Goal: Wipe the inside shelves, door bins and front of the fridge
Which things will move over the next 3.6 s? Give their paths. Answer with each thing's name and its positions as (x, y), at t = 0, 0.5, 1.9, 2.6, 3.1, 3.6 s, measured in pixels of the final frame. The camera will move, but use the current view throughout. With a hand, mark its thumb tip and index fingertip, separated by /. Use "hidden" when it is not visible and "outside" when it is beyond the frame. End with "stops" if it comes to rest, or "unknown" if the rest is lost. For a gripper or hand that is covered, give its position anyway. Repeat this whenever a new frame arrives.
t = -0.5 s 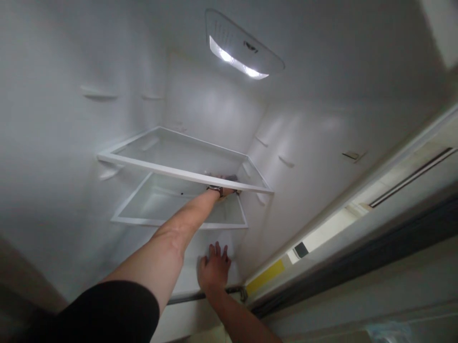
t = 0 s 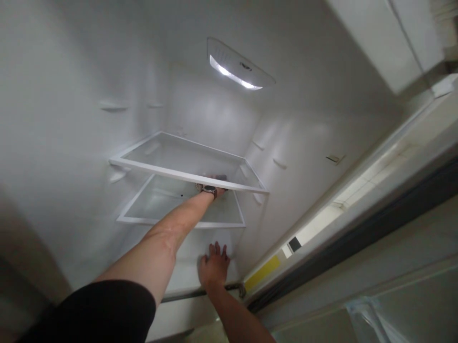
brown and cream patterned cloth: (201, 182) (173, 178) (179, 185) (227, 207) (168, 188) (219, 205)

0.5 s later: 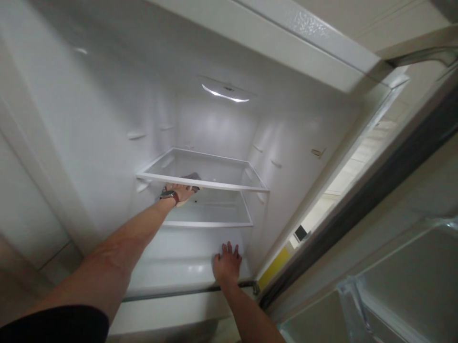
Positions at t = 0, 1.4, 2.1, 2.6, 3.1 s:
brown and cream patterned cloth: (186, 186) (191, 192) (235, 209) (182, 195) (227, 207)
left hand: (198, 190)/(191, 186) (202, 196)/(195, 188) (240, 218)/(238, 205) (191, 202)/(186, 191) (235, 218)/(230, 204)

